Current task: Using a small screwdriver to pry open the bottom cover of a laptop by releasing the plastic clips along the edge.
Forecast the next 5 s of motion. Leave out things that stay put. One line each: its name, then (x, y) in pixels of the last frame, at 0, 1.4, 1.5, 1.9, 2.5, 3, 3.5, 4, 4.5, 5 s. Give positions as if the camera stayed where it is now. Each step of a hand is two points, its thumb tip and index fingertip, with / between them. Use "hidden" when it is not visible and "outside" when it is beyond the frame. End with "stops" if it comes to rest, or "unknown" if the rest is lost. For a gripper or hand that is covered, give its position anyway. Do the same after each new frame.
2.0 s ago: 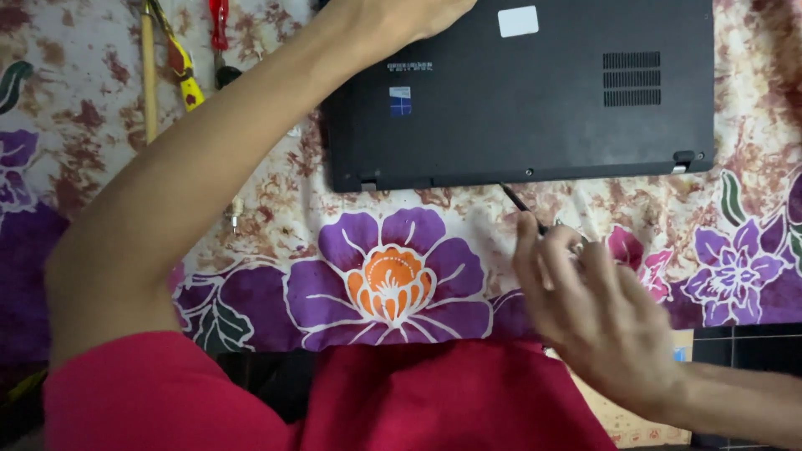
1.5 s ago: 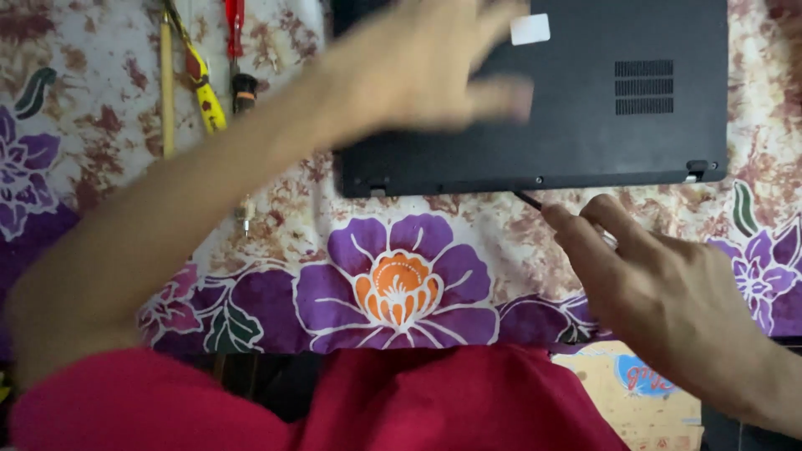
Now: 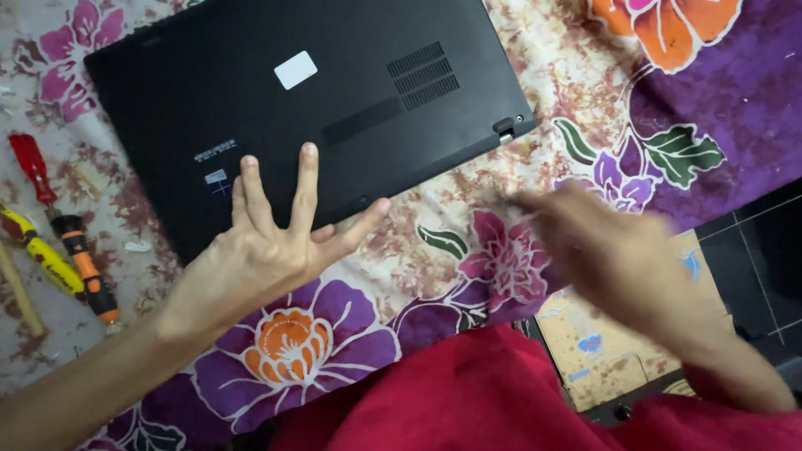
clear-handled small screwdriver: (551, 210) (597, 95) (587, 94) (556, 19) outside outside outside outside outside outside
black laptop bottom cover: (307, 106) (307, 106) (307, 106) (307, 106) (307, 106) (307, 106) (307, 106) (321, 103) stops
left hand: (336, 231)/(386, 205) (340, 243)/(380, 205) (342, 239)/(379, 203) (342, 237)/(382, 200) (346, 233)/(373, 197) (397, 188)/(422, 139) (523, 59)/(508, 38) (516, 63)/(515, 36) (511, 66)/(512, 40) (513, 55)/(518, 34)
right hand: (531, 230)/(512, 201) (608, 102)/(571, 86) (592, 101)/(562, 82) (577, 30)/(543, 6) outside outside outside outside outside outside

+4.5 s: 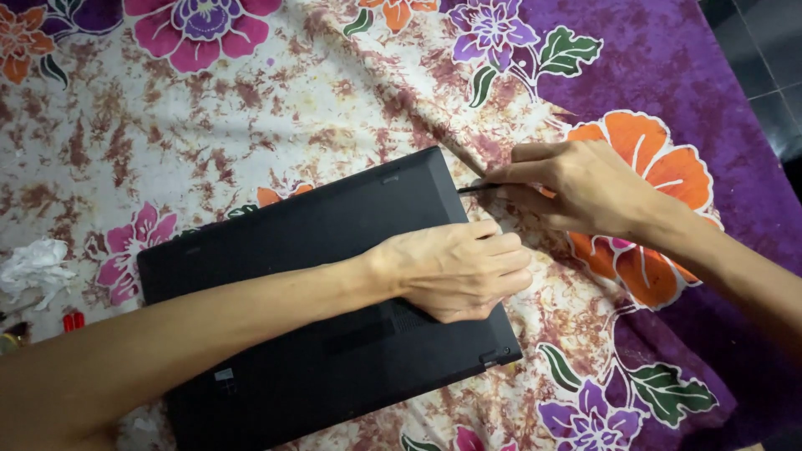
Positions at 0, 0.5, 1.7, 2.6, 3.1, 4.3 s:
clear-handled small screwdriver: (514, 183) (498, 152) (510, 158) (440, 110) (448, 88) (438, 81)
left hand: (500, 300)/(501, 280) (500, 301)/(505, 281) (507, 321)/(505, 298) (511, 318)/(513, 293) (528, 313)/(509, 285) (522, 324)/(497, 295)
right hand: (505, 193)/(483, 183) (490, 168)/(478, 163) (518, 169)/(483, 149) (444, 122)/(425, 124) (455, 104)/(438, 115) (446, 126)/(432, 134)

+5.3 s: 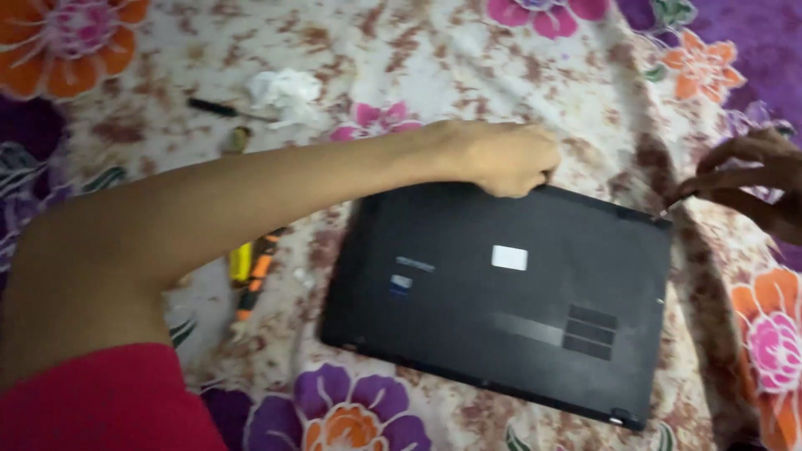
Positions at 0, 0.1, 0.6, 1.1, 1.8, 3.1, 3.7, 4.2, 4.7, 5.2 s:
clear-handled small screwdriver: (702, 185) (684, 179) (577, 119) (657, 148) (631, 147) (589, 118) (418, 187) (277, 242) (287, 250) (287, 250)
black laptop bottom cover: (501, 291) (504, 288) (511, 289) (495, 283) (498, 284) (506, 285) (518, 284) (514, 285) (506, 278) (512, 320)
left hand: (526, 165)/(532, 179) (526, 162)/(540, 184) (460, 167)/(459, 155) (508, 206)/(516, 173) (542, 234)/(535, 181) (478, 222)/(478, 161) (503, 155)/(490, 165) (485, 160)/(501, 168) (480, 174)/(464, 175) (494, 196)/(483, 200)
right hand: (700, 190)/(679, 185) (686, 181)/(667, 172) (569, 148)/(552, 142) (640, 173)/(618, 169) (617, 174)/(596, 172) (565, 163)/(539, 151) unknown

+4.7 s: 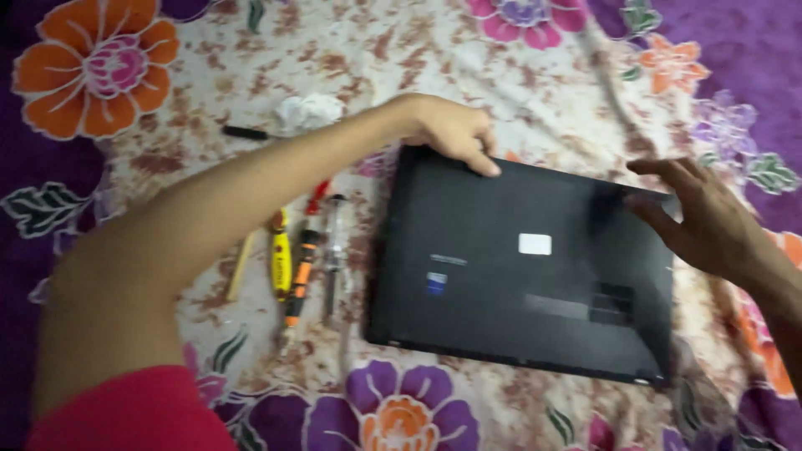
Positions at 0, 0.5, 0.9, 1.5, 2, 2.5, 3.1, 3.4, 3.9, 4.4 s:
black laptop bottom cover: (529, 267) (548, 299) (621, 224) (623, 138) (570, 149) (547, 135) (540, 111) (541, 106) (464, 62) (431, 70)
yellow toothbrush: (279, 244) (279, 244) (279, 244) (279, 244) (279, 244) (279, 244) (279, 244) (293, 210) (544, 160) (519, 157)
left hand: (494, 175)/(479, 177) (528, 186)/(514, 193) (509, 96)/(531, 34) (434, 203)/(430, 213) (373, 131)/(388, 144) (399, 121)/(400, 100) (399, 117)/(415, 91) (391, 110)/(410, 81) (369, 139)/(370, 116) (377, 156)/(379, 150)
right hand: (632, 207)/(630, 167) (697, 236)/(668, 244) outside/(787, 150) (789, 312)/(769, 265) (680, 257)/(682, 260) (651, 265)/(643, 231) (271, 296)/(264, 295) (253, 297)/(258, 295) (556, 196)/(587, 209) (562, 177)/(531, 177)

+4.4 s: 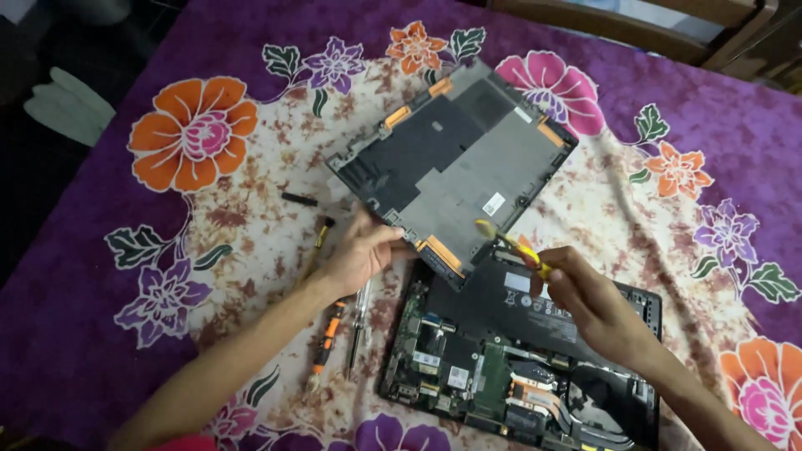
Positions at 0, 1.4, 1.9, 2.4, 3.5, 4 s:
black laptop bottom cover: (454, 169) (434, 125) (419, 113) (417, 107) (471, 138) (409, 111)
yellow toothbrush: (520, 251) (538, 260) (539, 236) (550, 199) (432, 217) (428, 289)
left hand: (401, 232)/(404, 229) (380, 238)/(361, 234) (376, 231)/(364, 198) (382, 226)/(367, 185) (420, 246)/(419, 206) (361, 195)/(335, 180)
right hand: (554, 276)/(529, 270) (566, 284)/(546, 276) (552, 258)/(536, 252) (565, 223)/(555, 222) (473, 238)/(453, 237) (477, 319)/(449, 283)

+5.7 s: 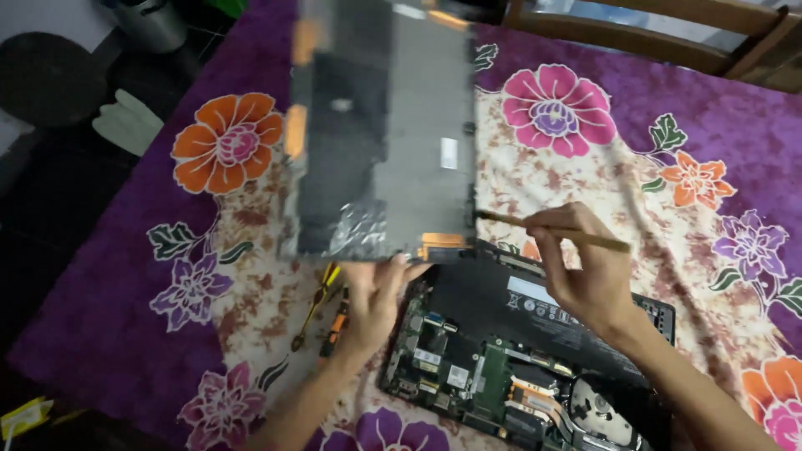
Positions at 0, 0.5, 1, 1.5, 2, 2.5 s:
black laptop bottom cover: (380, 132) (267, 143) (239, 145) (240, 149) (260, 147) (344, 152)
thin wooden-handled brush: (551, 231) (476, 212) (467, 213) (458, 221) (487, 213) (550, 222)
left hand: (402, 257)/(364, 209) (364, 244)/(354, 234) (365, 260)/(381, 290) (366, 265)/(385, 283) (379, 270)/(366, 245) (399, 302)/(374, 345)
right hand: (537, 229)/(532, 226) (465, 213)/(462, 213) (445, 216)/(439, 217) (434, 221)/(437, 226) (472, 210)/(461, 210) (529, 228)/(516, 223)

